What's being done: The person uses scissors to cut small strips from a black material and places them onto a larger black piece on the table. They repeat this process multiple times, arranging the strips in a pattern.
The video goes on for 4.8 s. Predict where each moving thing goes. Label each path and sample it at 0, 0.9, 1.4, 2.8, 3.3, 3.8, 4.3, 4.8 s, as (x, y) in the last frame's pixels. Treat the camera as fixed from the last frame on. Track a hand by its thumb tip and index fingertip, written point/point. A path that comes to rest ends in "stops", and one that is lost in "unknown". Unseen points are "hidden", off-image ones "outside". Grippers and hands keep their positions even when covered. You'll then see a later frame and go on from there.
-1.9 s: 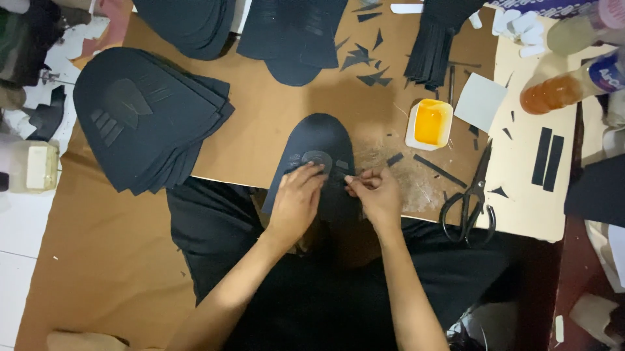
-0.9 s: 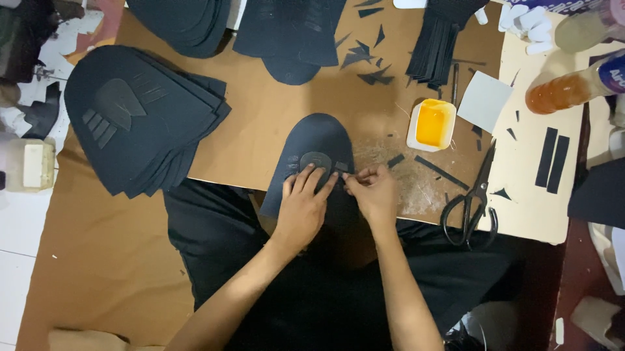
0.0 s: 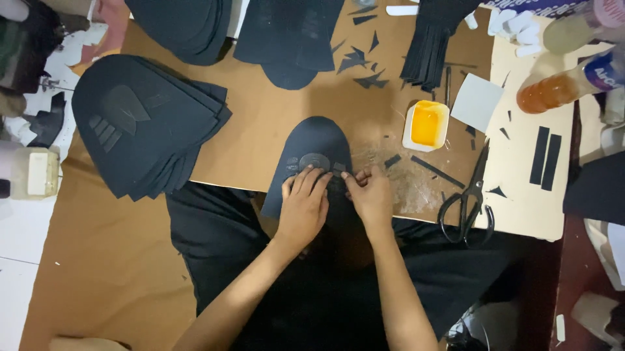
black scissors: (472, 194) (472, 194) (472, 194) (467, 232) (381, 257) stops
small black strip: (339, 167) (351, 167) (360, 152) (364, 194) (389, 207) (391, 203) stops
left hand: (323, 193)/(332, 175) (331, 203)/(336, 177) (331, 197)/(338, 177) (362, 201)/(366, 188) (387, 211)/(391, 203) stops
right hand: (344, 174)/(355, 179) (346, 163)/(357, 155) (362, 154)/(364, 147) (428, 238)/(438, 234) (373, 288)/(355, 269) (371, 284)/(358, 263) (371, 278)/(359, 264) (369, 282)/(357, 274)

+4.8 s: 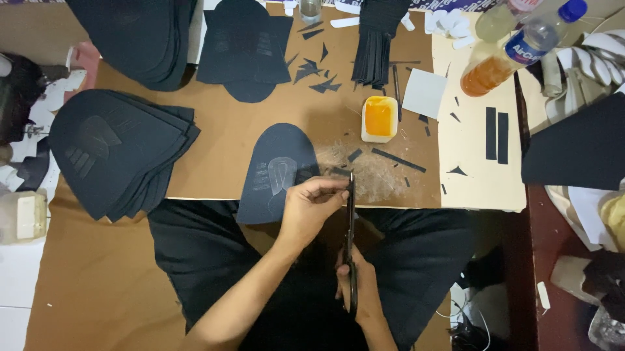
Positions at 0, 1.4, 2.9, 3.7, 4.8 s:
black scissors: (351, 241) (424, 171) stops
small black strip: (348, 186) (312, 171) (306, 167) (304, 166) (299, 166)
left hand: (346, 195)/(348, 185) (308, 189)/(315, 167) (287, 183)/(296, 174) (291, 190)/(302, 170) (295, 190)/(304, 173)
right hand: (339, 266)/(334, 265) (411, 190)/(440, 190) (314, 166)/(321, 161) (316, 167)/(322, 163) (306, 162)/(320, 159)

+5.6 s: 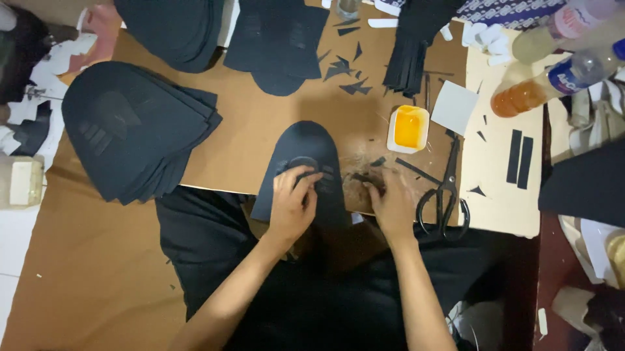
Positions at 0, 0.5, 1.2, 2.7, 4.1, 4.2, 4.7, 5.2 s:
black scissors: (447, 186) (447, 186) (449, 186) (359, 239) (358, 240) (358, 239) (358, 242) (372, 238)
small black strip: (362, 177) (358, 191) (354, 202) (360, 187) (361, 186) (361, 186) (363, 187) (362, 191)
left hand: (310, 186)/(322, 175) (352, 192)/(349, 175) (356, 209)/(351, 200) (358, 197)/(361, 180) stops
right hand: (366, 183)/(376, 175) (364, 202)/(374, 178) (429, 206)/(457, 205) (349, 262)/(337, 257) (348, 261)/(336, 260) (347, 260)/(337, 263) (346, 261)/(338, 265) (360, 253)/(350, 253)

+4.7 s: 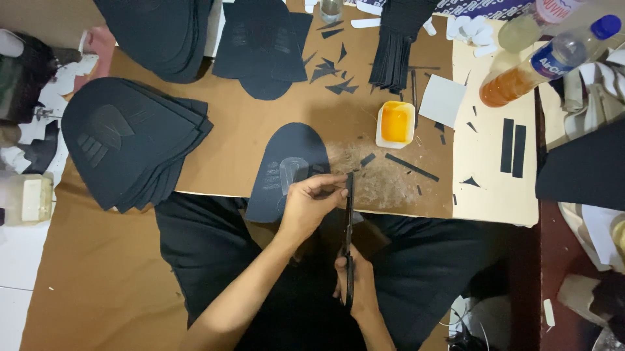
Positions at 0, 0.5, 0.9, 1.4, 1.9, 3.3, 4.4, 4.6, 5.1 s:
black scissors: (349, 237) (366, 234) (439, 183) (438, 173) stops
small black strip: (349, 182) (349, 187) (332, 187) (329, 221) (317, 195) (317, 189) (315, 182) stops
small black strip: (367, 160) (367, 160) (367, 160) (367, 160) (367, 160) (367, 160) (367, 162) (371, 163) (352, 197)
left hand: (346, 193)/(348, 178) (345, 195)/(347, 181) (327, 186)/(332, 174) (325, 233)/(328, 218) (291, 203)/(300, 195) (310, 214)/(312, 189) (333, 218)/(330, 192) (324, 216)/(321, 185) (350, 197)/(350, 193)
right hand: (336, 257)/(332, 262) (355, 249)/(346, 251) (427, 205)/(453, 200) (327, 234)/(328, 226) (326, 203)/(329, 196) (334, 192)/(338, 189) (370, 167)/(367, 161) (374, 168)/(373, 164) (361, 205)/(355, 204)

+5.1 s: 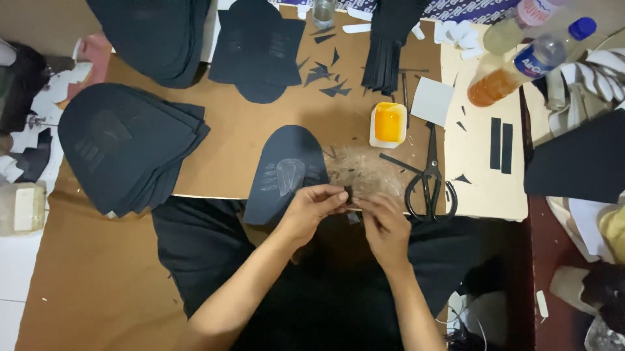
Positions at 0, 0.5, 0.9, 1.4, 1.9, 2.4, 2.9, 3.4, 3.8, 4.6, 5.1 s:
black scissors: (431, 173) (433, 173) (416, 217) (342, 232) (344, 229) (346, 232) (347, 231) (348, 232) (349, 232) (426, 177) (422, 172)
small black strip: (349, 195) (341, 183) (336, 174) (340, 174) (345, 175) (347, 177) (348, 177) (349, 178) (350, 178) (328, 177) (321, 185)
left hand: (346, 196)/(346, 192) (341, 191)/(336, 172) (334, 180)/(335, 172) (337, 182)/(339, 169) (341, 186)/(342, 173) (345, 186)/(346, 172) (346, 186)/(347, 172) (347, 186)/(347, 172) (347, 187)/(347, 172) (328, 176)/(327, 170) (312, 184)/(316, 178)
right hand: (358, 202)/(352, 201) (425, 199)/(445, 195) (377, 237)/(393, 234) (331, 252)/(328, 245) (336, 249)/(330, 244) (338, 251)/(331, 247) (336, 247)/(329, 234) (339, 252)/(328, 242) (339, 248)/(330, 249) (415, 196)/(439, 192) (328, 191)/(335, 184)

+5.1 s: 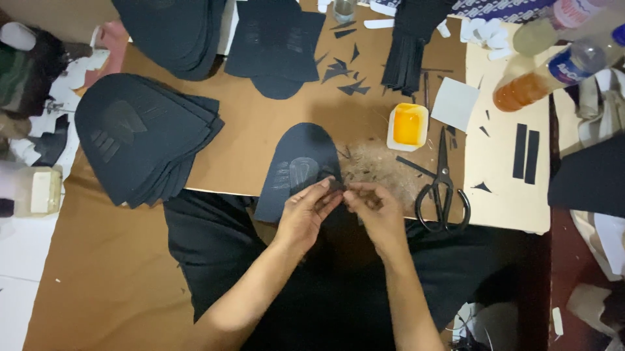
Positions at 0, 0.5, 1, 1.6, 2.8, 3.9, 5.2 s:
small black strip: (337, 186) (324, 202) (326, 189) (326, 188) (330, 192) (332, 190) hidden
left hand: (328, 185)/(331, 179) (316, 198)/(319, 195) (310, 197)/(317, 187) (310, 202)/(319, 187) (317, 206)/(324, 183) (328, 196)/(329, 175) (285, 184)/(261, 162)
right hand: (344, 193)/(351, 187) (331, 201)/(338, 193) (333, 188)/(338, 181) (333, 186)/(339, 182) (344, 178)/(354, 182) (335, 182)/(349, 185) (308, 199)/(324, 165)

